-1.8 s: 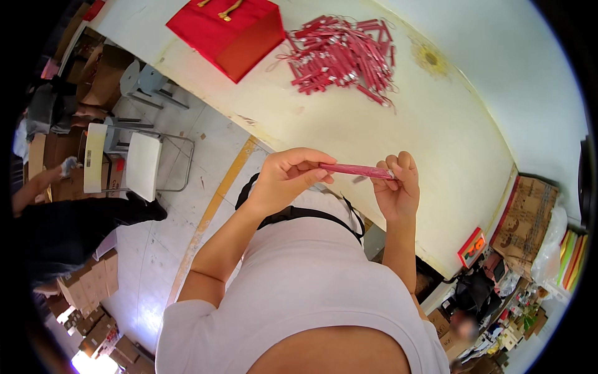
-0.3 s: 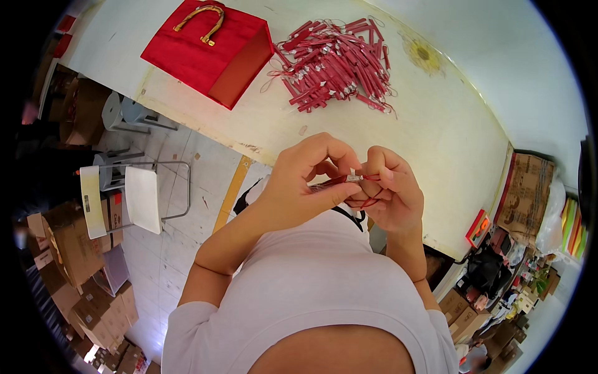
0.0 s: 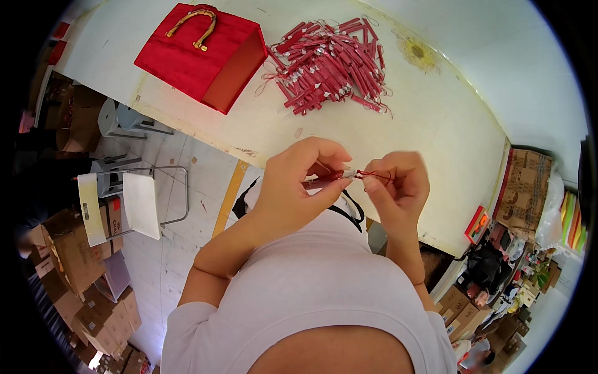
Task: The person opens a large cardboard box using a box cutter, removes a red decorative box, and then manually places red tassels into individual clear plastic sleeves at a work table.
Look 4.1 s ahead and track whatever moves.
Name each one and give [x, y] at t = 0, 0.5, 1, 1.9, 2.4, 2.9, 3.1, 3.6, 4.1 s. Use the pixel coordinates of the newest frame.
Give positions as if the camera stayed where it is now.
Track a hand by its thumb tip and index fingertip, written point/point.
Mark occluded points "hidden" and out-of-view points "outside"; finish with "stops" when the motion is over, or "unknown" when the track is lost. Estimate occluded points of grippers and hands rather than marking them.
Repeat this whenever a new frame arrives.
white folding chair: [140, 205] [140, 205] [140, 205] [156, 202] [165, 207] [179, 213] [201, 213] [229, 202] [273, 221]
red tassel with silver cap: [327, 179] [272, 189] [233, 206] [187, 169] [211, 219] [332, 279] [351, 272] [405, 193] [379, 179]
red tassel with silver cap: hidden hidden hidden [195, 205] [212, 232] [315, 283] [355, 296] [394, 169] [373, 174]
left hand: [342, 182]/[342, 161] [319, 181]/[320, 164] [232, 210]/[216, 193] [103, 230]/[94, 227] [123, 256]/[123, 248] [139, 254]/[137, 245] [152, 256]/[149, 245] [202, 273]/[195, 262] [277, 307]/[267, 300]
right hand: [364, 174]/[374, 173] [335, 166]/[338, 161] [244, 196]/[245, 194] [183, 181]/[185, 188] [221, 238]/[225, 249] [354, 295]/[355, 296] [374, 284]/[374, 285] [435, 204]/[435, 206] [412, 170]/[415, 171]

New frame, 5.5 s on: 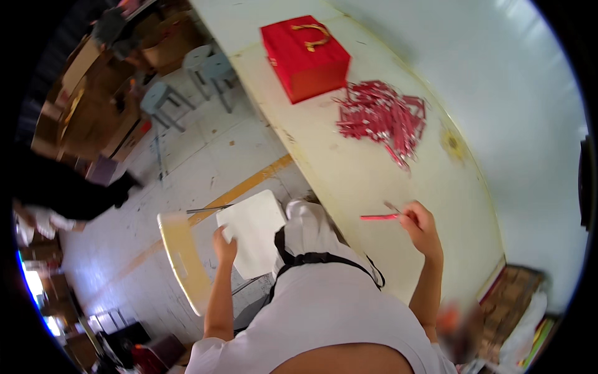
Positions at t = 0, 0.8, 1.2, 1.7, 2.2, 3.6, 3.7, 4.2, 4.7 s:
red tassel with silver cap: [378, 217] [357, 152] [353, 155] [341, 164] [346, 161] [347, 177] [347, 178] [343, 170] [334, 161]
red tassel with silver cap: [392, 207] [373, 133] [358, 153] [342, 173] [337, 174] stops
left hand: [236, 239]/[223, 228] [381, 140]/[383, 143] [369, 151]/[365, 155] [357, 159]/[360, 159] [360, 159]/[368, 157] [353, 163]/[353, 160] [353, 161]/[353, 159] stops
right hand: [403, 217]/[407, 218] [383, 150]/[385, 148] [368, 161]/[371, 159] [363, 169]/[365, 166] [366, 164]/[368, 161] [360, 164]/[362, 160] [358, 166]/[361, 160] [357, 167]/[361, 165] [353, 167]/[355, 166]

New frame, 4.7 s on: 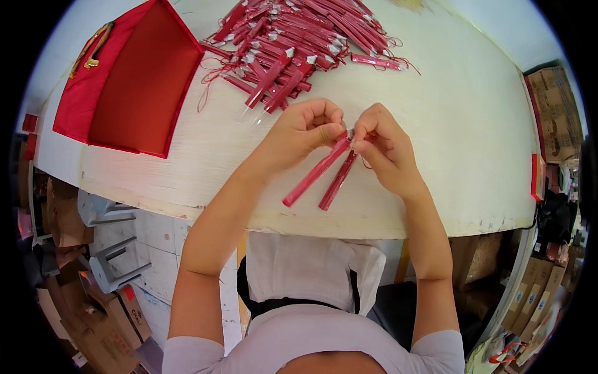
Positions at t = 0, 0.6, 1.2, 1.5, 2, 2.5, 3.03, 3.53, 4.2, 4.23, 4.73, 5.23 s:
red tassel with silver cap: [316, 171] [323, 116] [319, 122] [315, 130] [370, 119] [377, 110] [373, 180] [330, 121] [323, 122] stops
red tassel with silver cap: [337, 182] [338, 181] [338, 181] [338, 181] [338, 181] [338, 181] [338, 181] [338, 181] [327, 170] [331, 172] [355, 155] [371, 136]
clear plastic sleeve: hidden [318, 114] [312, 123] [307, 129] [331, 80] [257, 46] hidden hidden [199, 110] stops
clear plastic sleeve: hidden hidden hidden hidden [339, 182] [339, 182] [339, 182] [339, 182] [324, 170] [329, 173] [354, 156] [370, 137]
left hand: [346, 129]/[337, 128] [352, 124]/[351, 125] [353, 104]/[348, 113] [353, 114]/[348, 119] [316, 92]/[323, 95] [233, 77]/[236, 68] [176, 174]/[173, 167] [199, 147]/[196, 143] [243, 163]/[239, 154] [265, 166]/[262, 154] [344, 164]/[348, 150] [324, 143]/[319, 148]
right hand: [354, 144]/[358, 142] [357, 142]/[363, 133] [360, 137]/[358, 134] [370, 136]/[372, 128] [407, 115]/[411, 111] [424, 100]/[428, 95] [418, 150]/[423, 141] [365, 96]/[367, 89] [364, 166]/[363, 156] [364, 166]/[364, 156] [397, 143]/[393, 140] [418, 119]/[413, 126]

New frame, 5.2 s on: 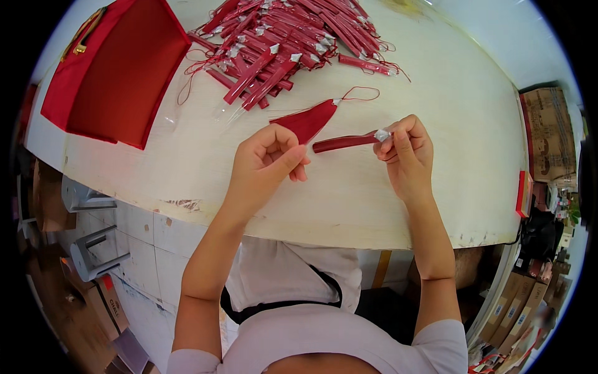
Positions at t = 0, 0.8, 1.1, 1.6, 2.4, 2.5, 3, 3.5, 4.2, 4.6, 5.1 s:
red tassel with silver cap: [349, 141] [354, 211] [348, 204] [343, 206] [370, 146] [374, 138] [387, 128] [336, 156] stops
red tassel with silver cap: [270, 83] [270, 83] [270, 83] [270, 83] [270, 83] [270, 83] [270, 83] [270, 83] [340, 135] [339, 155] [367, 161]
clear plastic sleeve: [347, 142] [355, 211] [347, 204] [342, 205] [358, 169] [357, 168] [242, 159] [168, 156] stops
left hand: [298, 145]/[293, 150] [356, 173]/[351, 163] [355, 171]/[353, 161] [352, 168]/[348, 163] [348, 165]/[337, 164] [343, 159]/[337, 160] [235, 180]/[235, 179] [225, 120]/[218, 103] [338, 143]/[338, 125] [348, 167]/[348, 152] [242, 177]/[245, 155]
right hand: [400, 127]/[395, 133] [369, 155]/[364, 160] [367, 151]/[364, 156] [361, 152]/[362, 159] [408, 124]/[398, 133] [417, 123]/[407, 131] [427, 121]/[417, 133] [377, 115]/[380, 111] [382, 138]/[377, 115] [382, 137]/[369, 135] [389, 125]/[382, 126]

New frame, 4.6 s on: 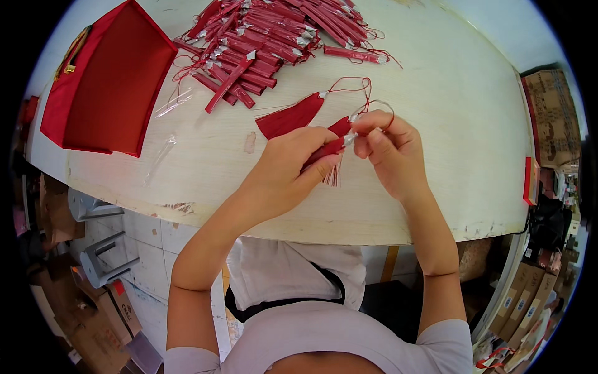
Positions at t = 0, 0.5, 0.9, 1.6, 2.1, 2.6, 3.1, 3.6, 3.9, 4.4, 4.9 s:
red tassel with silver cap: [327, 150] [360, 154] [356, 152] [350, 163] [355, 155] stops
red tassel with silver cap: [229, 83] [229, 83] [229, 83] [241, 69] [333, 152] [359, 141] [368, 162] stops
red tassel with silver cap: [240, 93] [240, 93] [240, 93] [240, 93] [240, 93] [240, 93] [240, 93] [240, 94] [222, 87] [351, 144] [345, 148]
red tassel in clear sleeve: hidden hidden hidden hidden [216, 87] [216, 87] [216, 87] [216, 87] [210, 110] [207, 97] [207, 97]
left hand: [337, 162]/[337, 146] [233, 177]/[235, 156] [224, 98]/[216, 74] [249, 67]/[243, 59] [351, 127]/[364, 122] [331, 161]/[342, 166] [184, 105]/[182, 83] [239, 71]/[208, 60] [223, 56]/[201, 43] [356, 155]/[361, 130] [350, 155]/[352, 138]
right hand: [372, 128]/[358, 126] [381, 115]/[374, 116] [384, 109]/[384, 115] [375, 122]/[380, 102] [387, 125]/[410, 82] [393, 117]/[394, 112] [390, 121]/[393, 116] [396, 111]/[401, 106] [398, 109]/[401, 105] [380, 131]/[374, 109] [379, 131]/[376, 125]

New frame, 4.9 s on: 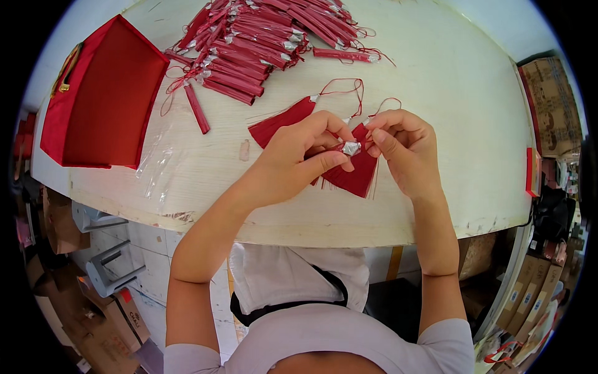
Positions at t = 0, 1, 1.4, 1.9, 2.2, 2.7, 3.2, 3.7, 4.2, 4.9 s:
red tassel with silver cap: [336, 152] [369, 122] [391, 185] [374, 168] stops
red tassel with silver cap: [344, 55] [344, 55] [344, 55] [344, 55] [357, 55] [375, 111] [377, 122] [384, 123] [380, 122] [386, 122]
left hand: [342, 158]/[344, 141] [319, 142]/[326, 131] [200, 105]/[198, 99] [291, 82]/[297, 69] [341, 60]/[346, 49] [354, 116]/[361, 109] [341, 131]/[355, 122] [342, 128]/[353, 123] [340, 128]/[350, 123] [348, 140]/[354, 130]
right hand: [371, 132]/[368, 126] [419, 108]/[413, 123] [418, 145]/[426, 156] [409, 100]/[411, 96] [397, 103]/[401, 100] [413, 96]/[390, 99] [430, 95]/[417, 104] [440, 94]/[427, 98] stops

